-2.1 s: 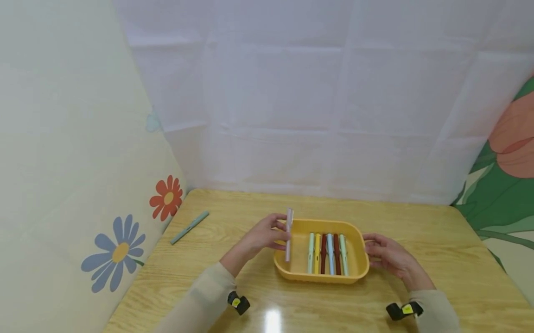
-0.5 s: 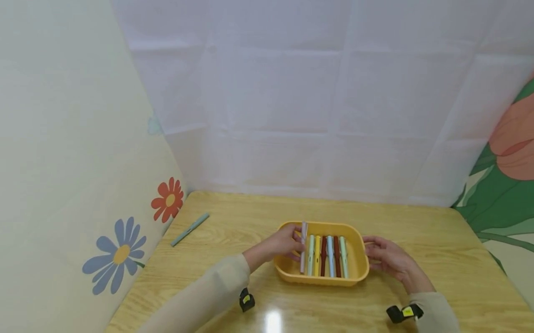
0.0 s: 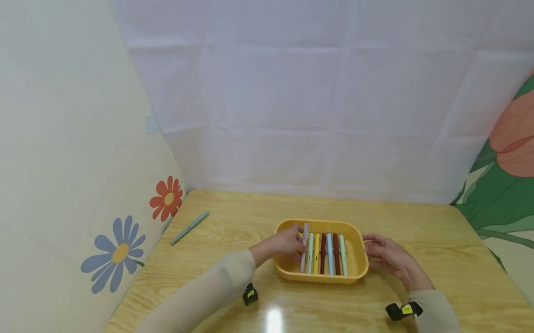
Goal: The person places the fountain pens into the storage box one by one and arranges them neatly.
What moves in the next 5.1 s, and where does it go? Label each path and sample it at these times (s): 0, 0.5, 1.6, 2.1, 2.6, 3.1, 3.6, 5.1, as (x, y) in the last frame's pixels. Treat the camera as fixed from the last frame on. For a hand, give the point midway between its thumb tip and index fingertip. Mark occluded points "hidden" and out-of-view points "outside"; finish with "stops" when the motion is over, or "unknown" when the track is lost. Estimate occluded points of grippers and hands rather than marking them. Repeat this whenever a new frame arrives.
left hand: (289, 240) (289, 247) (287, 254) (285, 245) (273, 226) (255, 222) (236, 221) (183, 217)

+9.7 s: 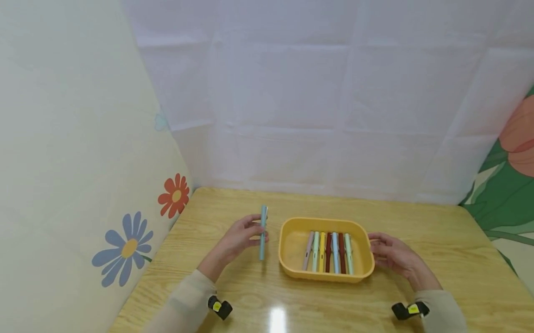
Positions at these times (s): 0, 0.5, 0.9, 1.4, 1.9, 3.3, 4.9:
teal fountain pen: (263, 232) (273, 233) (282, 233) (293, 235) (299, 239) (304, 247) (302, 251)
left hand: (248, 221) (257, 221) (267, 220) (276, 222) (283, 226) (285, 243) (285, 235)

